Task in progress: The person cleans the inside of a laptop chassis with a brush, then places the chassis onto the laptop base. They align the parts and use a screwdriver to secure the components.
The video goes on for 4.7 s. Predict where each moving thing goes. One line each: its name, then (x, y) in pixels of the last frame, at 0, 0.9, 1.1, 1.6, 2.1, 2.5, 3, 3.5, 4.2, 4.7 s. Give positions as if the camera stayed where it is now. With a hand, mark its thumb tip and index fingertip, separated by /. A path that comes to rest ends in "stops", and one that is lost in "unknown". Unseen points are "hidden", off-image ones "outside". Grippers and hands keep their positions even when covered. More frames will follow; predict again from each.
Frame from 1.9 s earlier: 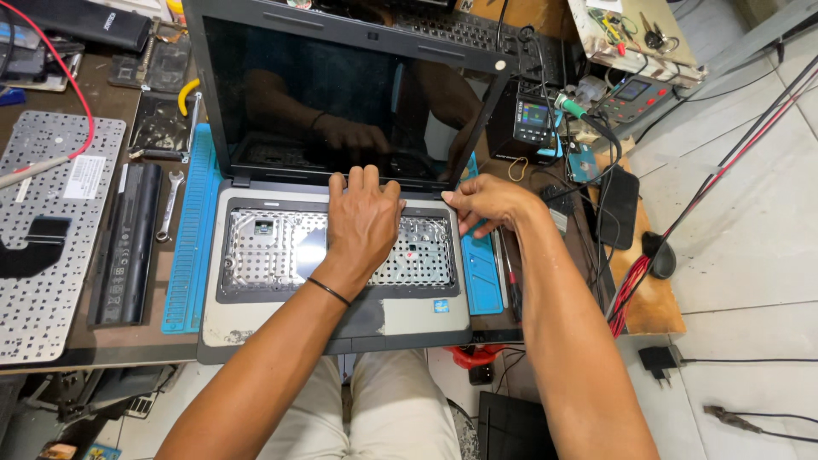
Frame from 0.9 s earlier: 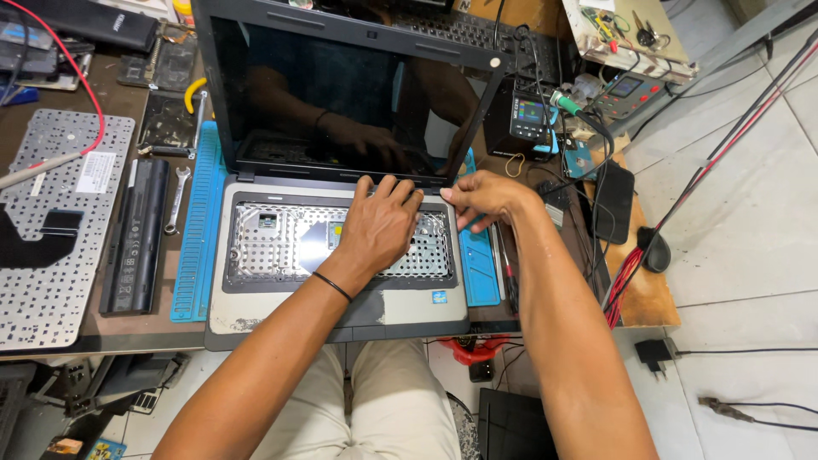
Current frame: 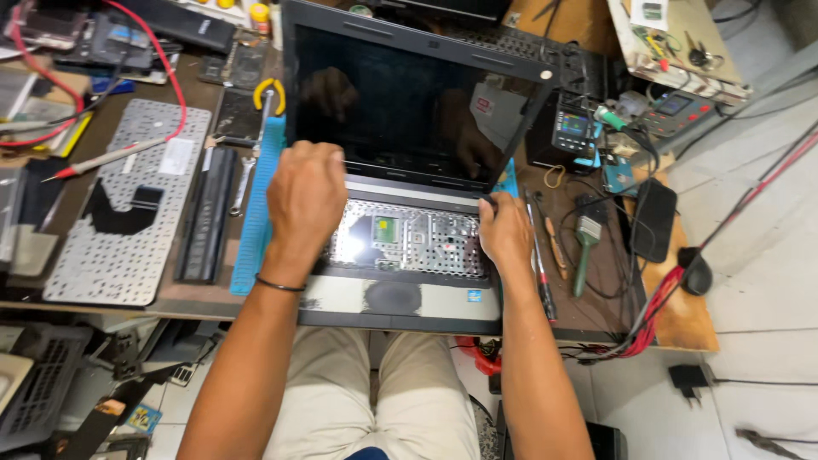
open black laptop: (394, 183) (394, 179) (395, 178) (396, 177) (393, 177) (400, 184) (410, 185) (408, 184) (401, 186) (403, 189)
left hand: (340, 167)/(343, 165) (282, 181)/(294, 167) (285, 184)/(298, 168) (287, 184)/(293, 161) (275, 190)/(275, 156) (282, 205)/(283, 169) (280, 259)/(284, 222) (286, 330)/(264, 303) (290, 330)/(276, 312) (288, 331)/(273, 313)
right hand: (486, 209)/(495, 205) (502, 207)/(501, 210) (505, 206)/(502, 209) (504, 207)/(501, 208) (327, 348)/(325, 288) (311, 340)/(305, 295) (313, 331)/(328, 309) (317, 335)/(341, 321) (439, 346)/(434, 342) (418, 350)/(409, 350)

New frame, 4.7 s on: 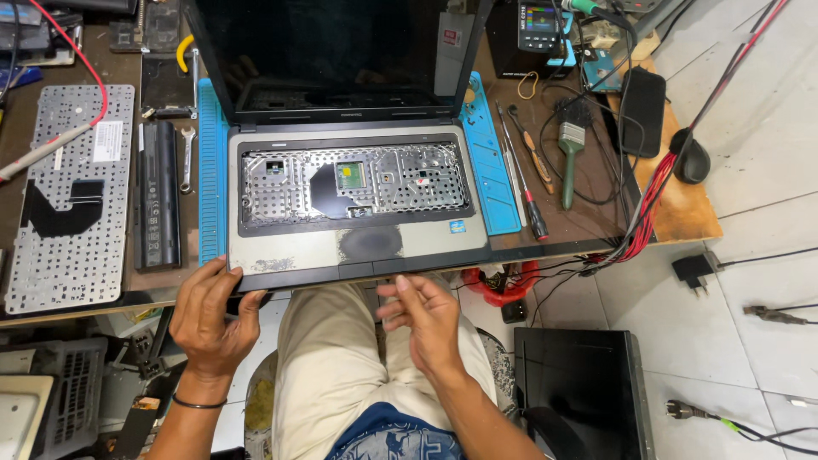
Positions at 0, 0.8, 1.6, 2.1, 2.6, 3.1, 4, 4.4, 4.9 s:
open black laptop: (348, 121) (345, 121) (339, 122) (335, 124) (327, 132) (330, 131) (335, 126) (342, 124) (343, 123)
thin metal pry tool: (514, 183) (514, 183) (512, 156) (510, 153) (402, 343) (406, 335) (441, 328) (455, 323) (453, 320)
left hand: (260, 295)/(239, 280) (258, 293)/(238, 281) (269, 292)/(244, 278) (268, 293)/(239, 276) (256, 297)/(232, 283) (256, 296)/(233, 282) (254, 297)/(228, 282) (257, 292)/(228, 273) (255, 294)/(226, 270)
right hand: (404, 289)/(396, 291) (398, 290)/(394, 301) (517, 183)/(528, 186) (518, 190)/(532, 164) (409, 347)/(408, 351) (421, 346)/(408, 344) (443, 334)/(428, 325) (460, 331)/(444, 324) (459, 331)/(442, 321)

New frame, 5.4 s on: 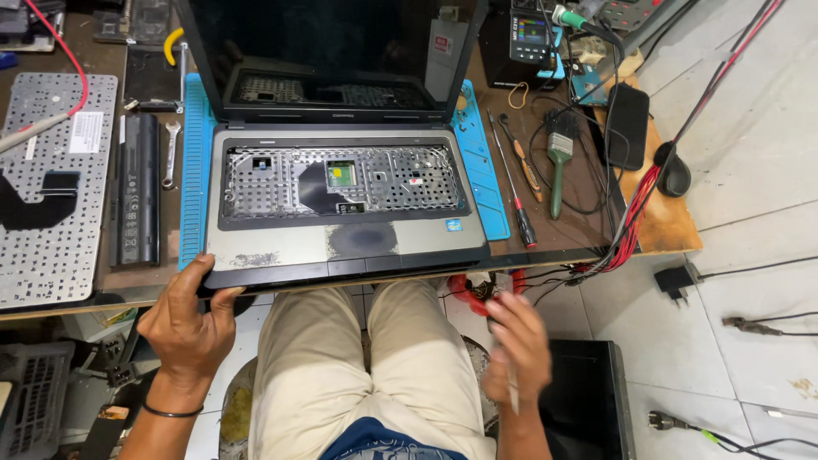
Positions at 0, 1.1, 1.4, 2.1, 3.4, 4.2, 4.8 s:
silver laptop palmrest cover: (343, 198) (351, 141) (348, 135) (331, 108) (301, 49) outside (21, 173)
open black laptop: (337, 123) (344, 116) (344, 112) (339, 108) (338, 104) (344, 110) (344, 115)
thin metal pry tool: (509, 360) (532, 158) (530, 149) (535, 104) hidden (192, 76) (222, 159)
left hand: (237, 289)/(205, 266) (221, 265)/(181, 242) (218, 265)/(184, 240) (234, 262)/(224, 251) (243, 274)/(260, 235) (238, 269)/(263, 241) (233, 273)/(254, 254)
right hand: (501, 354)/(495, 331) (550, 169)/(520, 138) (552, 159)/(522, 128) (553, 105)/(526, 85) outside/(535, 1) (51, 114)/(88, 143) (168, 214)/(175, 223)

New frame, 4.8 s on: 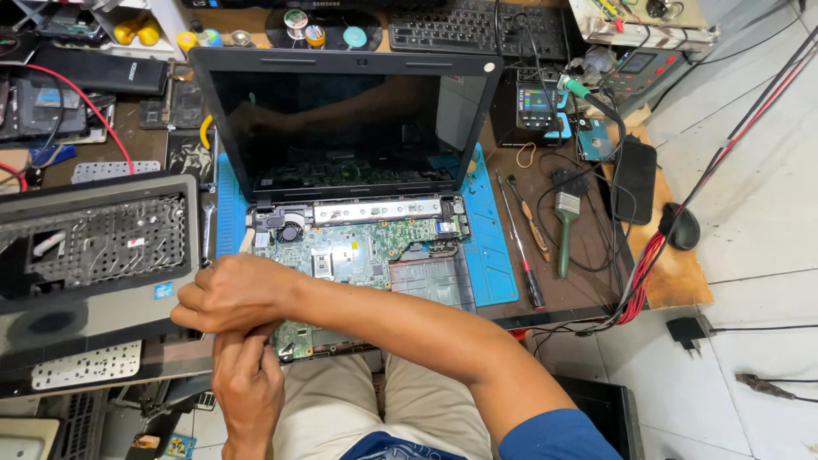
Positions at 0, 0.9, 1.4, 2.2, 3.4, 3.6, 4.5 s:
silver laptop palmrest cover: (70, 271) (106, 272) stops
thin metal pry tool: (243, 249) (504, 207) (553, 210) (502, 196) (491, 187) (522, 182) (476, 273)
left hand: (253, 350)/(272, 332) (250, 337)/(272, 319) (244, 324)/(258, 323) (248, 326)/(260, 325) (244, 325)/(266, 318) (244, 327)/(265, 319) (269, 316)/(273, 305)
right hand: (196, 305)/(202, 315) (490, 241)/(492, 212) (538, 247)/(520, 224) (476, 211)/(471, 206) (471, 205)/(468, 203) (501, 205)/(488, 215) (521, 278)/(535, 285)

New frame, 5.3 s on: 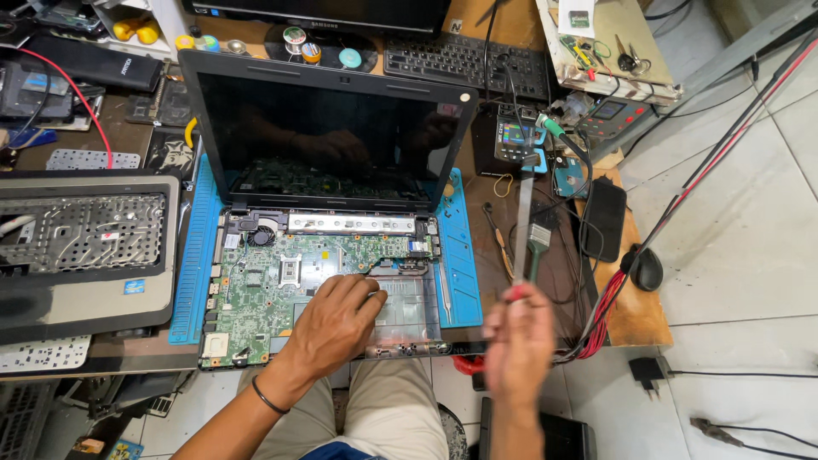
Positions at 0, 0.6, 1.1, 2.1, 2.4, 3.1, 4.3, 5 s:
red and black screwdriver: (520, 262) (475, 275) (527, 252) (485, 197) (477, 195) (472, 198) (471, 174) (479, 192)
left hand: (372, 312)/(382, 303) (402, 239)/(420, 215) (423, 240)/(437, 230) (409, 246)/(434, 232) (415, 244)/(438, 230) (448, 233)/(458, 229) (454, 229)/(457, 224) (453, 240)/(453, 220)
right hand: (518, 310)/(519, 295) (475, 326)/(482, 311) (568, 260)/(625, 269) (503, 170)/(519, 162) (475, 184)/(489, 169) (480, 198)/(475, 175) (458, 185)/(480, 155) (462, 199)/(475, 179)

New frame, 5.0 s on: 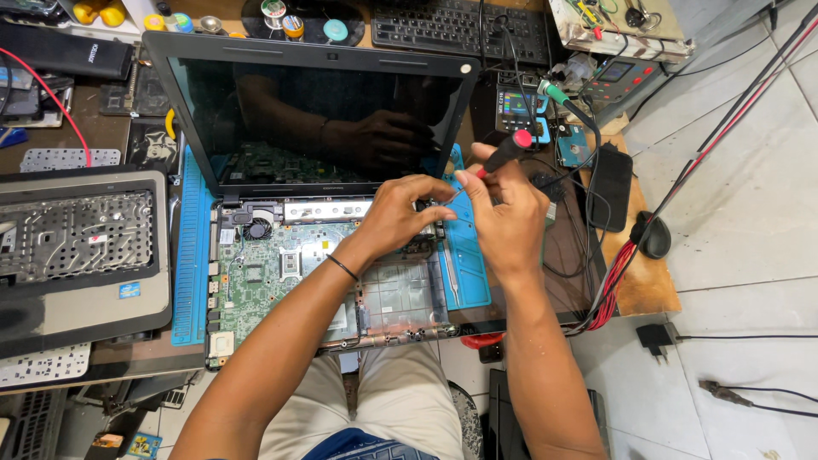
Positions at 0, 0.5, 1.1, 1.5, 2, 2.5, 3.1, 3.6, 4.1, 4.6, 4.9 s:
red and black screwdriver: (482, 171) (531, 180) (532, 179) (499, 216) (483, 234) (481, 234) (475, 208) stops
left hand: (455, 221)/(454, 200) (427, 233)/(429, 224) (435, 218)/(449, 209) (405, 209)/(408, 206) (404, 226)/(406, 240) (410, 229)/(406, 238) (398, 240)/(392, 219) (401, 251)/(397, 221) (419, 248)/(411, 233) (419, 243)/(408, 230) (419, 243)/(410, 223)
right hand: (464, 179)/(476, 157) (519, 177)/(530, 155) (515, 179)/(524, 158) (486, 221)/(499, 210) (478, 225)/(485, 212) (478, 225)/(485, 211) (421, 243)/(420, 232) (422, 239)/(427, 229) (429, 238)/(430, 221) (436, 249)/(433, 217) (441, 246)/(439, 219)

